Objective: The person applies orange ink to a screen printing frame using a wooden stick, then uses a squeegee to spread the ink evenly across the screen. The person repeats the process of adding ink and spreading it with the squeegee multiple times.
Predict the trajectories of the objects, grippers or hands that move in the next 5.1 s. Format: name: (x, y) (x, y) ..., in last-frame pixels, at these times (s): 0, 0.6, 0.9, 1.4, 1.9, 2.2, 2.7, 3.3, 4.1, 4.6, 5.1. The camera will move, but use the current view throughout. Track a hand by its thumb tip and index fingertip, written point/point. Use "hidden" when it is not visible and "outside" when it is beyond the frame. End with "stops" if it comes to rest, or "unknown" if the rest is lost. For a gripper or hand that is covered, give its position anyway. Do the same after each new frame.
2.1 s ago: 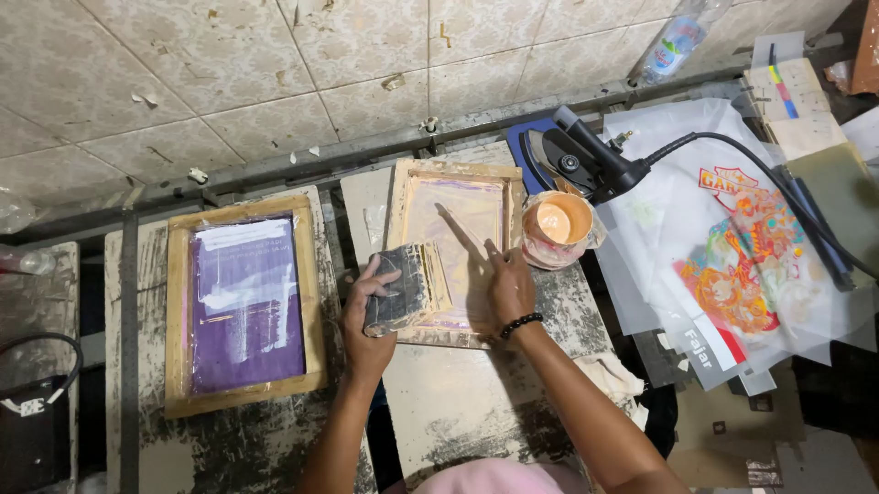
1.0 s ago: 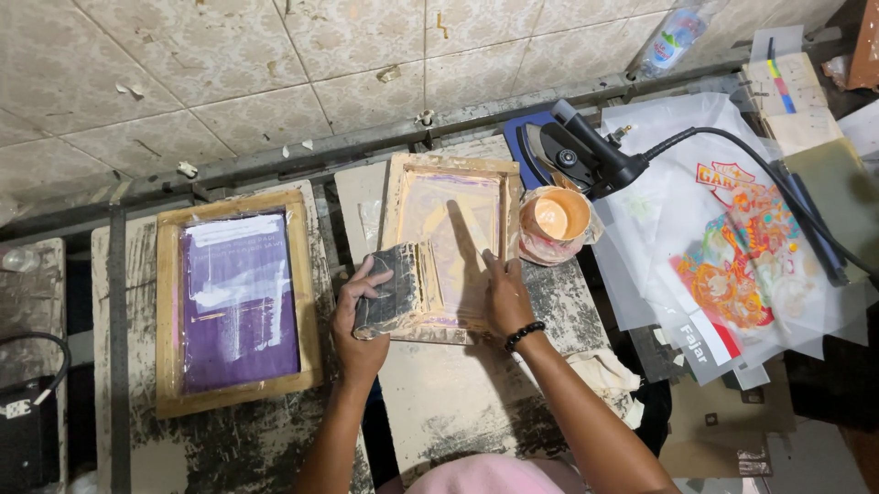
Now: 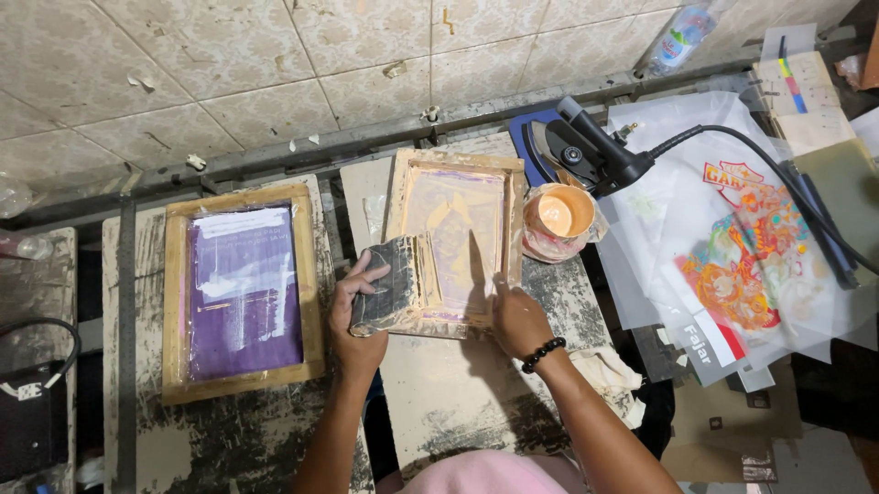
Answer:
dark ink-stained squeegee: (396, 283) (392, 283) (399, 281) (394, 278) (403, 278) (408, 282) (425, 282) (450, 269) (465, 189) (440, 220) (444, 219)
flat wooden ink stick: (497, 261) (509, 252) (491, 231) (480, 236) (485, 288) (578, 244) (565, 228) (563, 236) stops
left hand: (394, 290)/(374, 299) (386, 292)/(371, 298) (393, 290)/(377, 297) (393, 285)/(375, 293) (401, 287)/(382, 294) (420, 295)/(389, 287) (421, 285)/(399, 280) (449, 265)/(439, 280) (403, 274)/(387, 253) stops
right hand: (491, 306)/(492, 285) (525, 275)/(521, 262) (488, 272)/(492, 278) (477, 291)/(478, 272) (494, 347)/(490, 323) (580, 294)/(585, 268) (553, 254)/(567, 231) (458, 295)/(465, 282) (460, 206)/(466, 207) (457, 226)/(457, 230) (455, 228)/(448, 218)

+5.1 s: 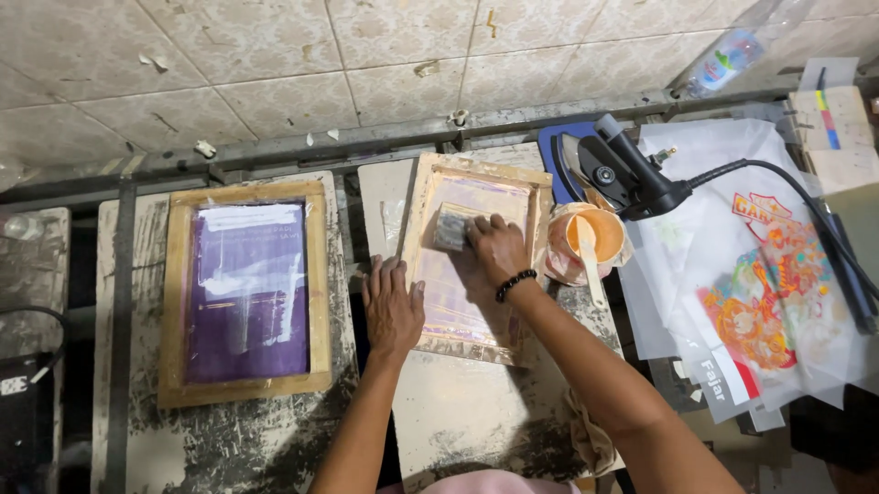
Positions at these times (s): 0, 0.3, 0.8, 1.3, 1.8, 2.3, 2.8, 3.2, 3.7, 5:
dark ink-stained squeegee: (464, 231) (475, 221) (471, 239) (474, 216) (464, 236) (477, 214) (465, 235) (463, 248) (459, 267) (466, 223)
right hand: (475, 241)/(468, 230) (489, 235)/(489, 226) (486, 241)/(487, 246) (484, 223)/(485, 224) (477, 238)/(476, 242) (492, 219)/(488, 223) (479, 238)/(476, 242) (478, 253)/(476, 256) (475, 274)/(475, 275) (475, 222)/(476, 228)

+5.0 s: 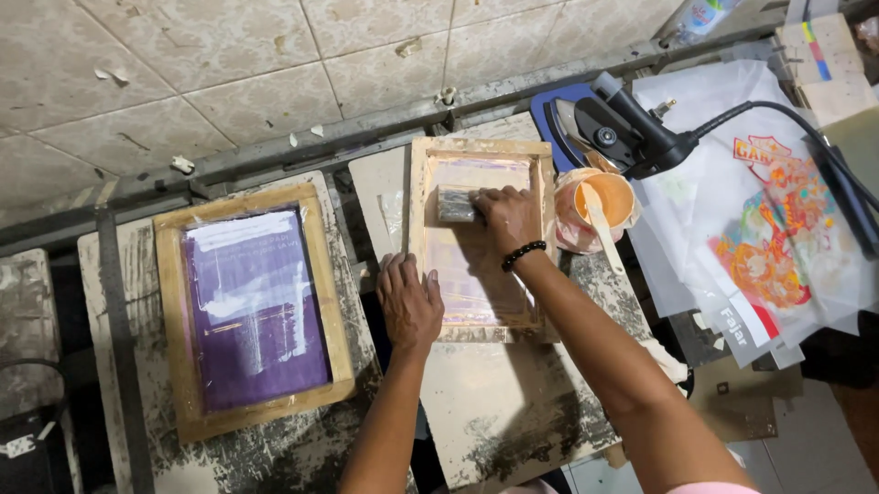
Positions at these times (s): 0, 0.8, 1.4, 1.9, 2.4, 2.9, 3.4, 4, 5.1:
dark ink-stained squeegee: (470, 206) (467, 254) (470, 224) (465, 254) (468, 255) (467, 248) (466, 249) (465, 248) (468, 239)
right hand: (479, 204)/(481, 210) (483, 259)/(487, 259) (487, 229)/(484, 229) (480, 261)/(480, 256) (482, 259)/(483, 258) (479, 250)/(481, 256) (477, 251)/(472, 248) (480, 249)/(476, 251) (485, 243)/(485, 243)

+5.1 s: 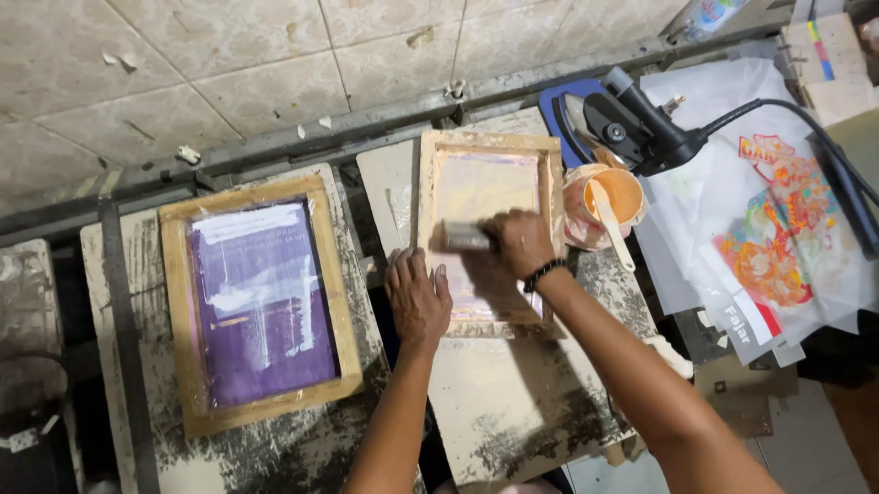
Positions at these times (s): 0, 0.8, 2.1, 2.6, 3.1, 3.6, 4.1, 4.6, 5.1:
dark ink-stained squeegee: (475, 237) (489, 191) (480, 177) (482, 210) (486, 199) (475, 248) (478, 237) (476, 240) (495, 237)
right hand: (492, 242)/(492, 242) (504, 199)/(504, 199) (492, 179)/(495, 179) (494, 216)/(497, 215) (501, 203)/(495, 202) (492, 250)/(495, 246) (495, 242)/(494, 239) (488, 242)/(487, 239) (502, 253)/(501, 235)

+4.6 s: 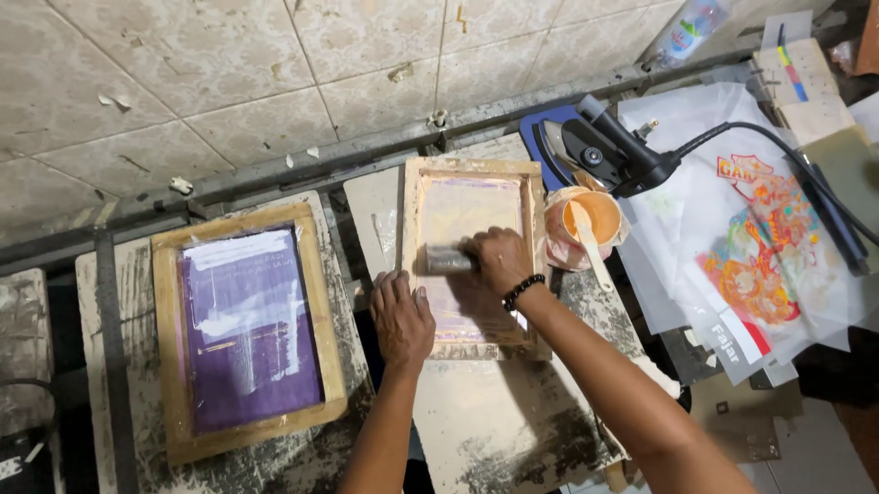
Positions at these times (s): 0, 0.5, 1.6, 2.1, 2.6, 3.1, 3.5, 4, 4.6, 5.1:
dark ink-stained squeegee: (460, 258) (477, 255) (478, 224) (475, 179) (490, 193) (461, 251) (436, 267) (435, 270) (439, 263) (444, 260)
flat wooden ink stick: (591, 246) (591, 246) (591, 246) (591, 246) (591, 246) (591, 246) (591, 246) (614, 243) (559, 306) (535, 346)
left hand: (421, 287)/(406, 274) (413, 286)/(407, 272) (410, 285)/(409, 269) (411, 286)/(409, 269) (420, 286)/(407, 269) (473, 267)/(468, 276) (397, 257)/(386, 256) (390, 248)/(400, 246) (401, 234)/(414, 252) (409, 234)/(422, 252)
right hand: (472, 259)/(471, 256) (485, 271)/(483, 253) (481, 234)/(476, 211) (479, 192)/(479, 167) (496, 212)/(504, 200) (468, 273)/(471, 269) (615, 245)/(643, 240) (626, 264)/(642, 251) (606, 349)/(592, 337) (596, 364)/(578, 344)

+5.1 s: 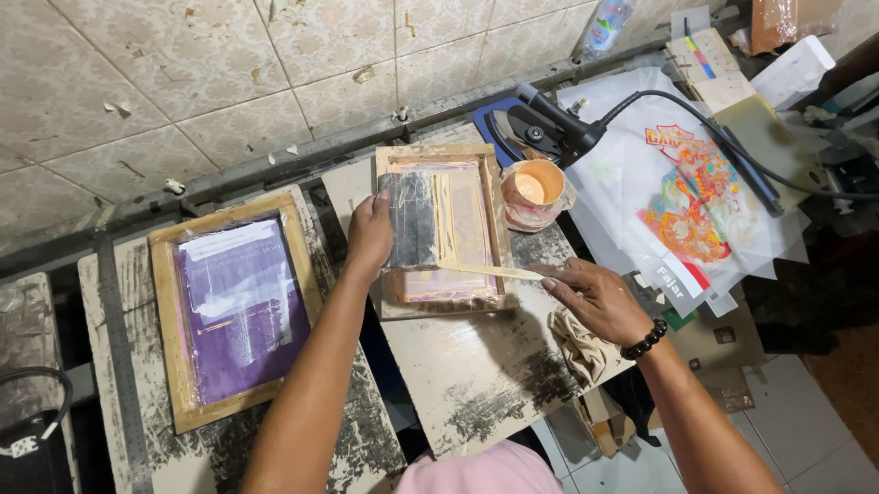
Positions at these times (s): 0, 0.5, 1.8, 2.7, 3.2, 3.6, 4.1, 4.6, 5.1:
dark ink-stained squeegee: (416, 220) (415, 221) (410, 236) (406, 239) (412, 234) stops
flat wooden ink stick: (494, 270) (493, 270) (487, 225) (501, 189) (504, 189) (499, 190) (498, 190) (494, 195) (488, 215)
left hand: (384, 198)/(397, 216) (382, 194)/(397, 211) (372, 206)/(386, 225) (384, 246)/(373, 224) (414, 246)/(396, 250) (414, 244)/(395, 255) (411, 245)/(395, 254) (410, 246)/(392, 253) (404, 241)/(390, 246)
right hand: (545, 279)/(531, 270) (541, 273)/(529, 261) (534, 231)/(524, 226) (542, 205)/(540, 194) (548, 207)/(547, 189) (545, 204)/(542, 191) (545, 204)/(540, 188) (541, 211)/(537, 194) (535, 232)/(534, 218)

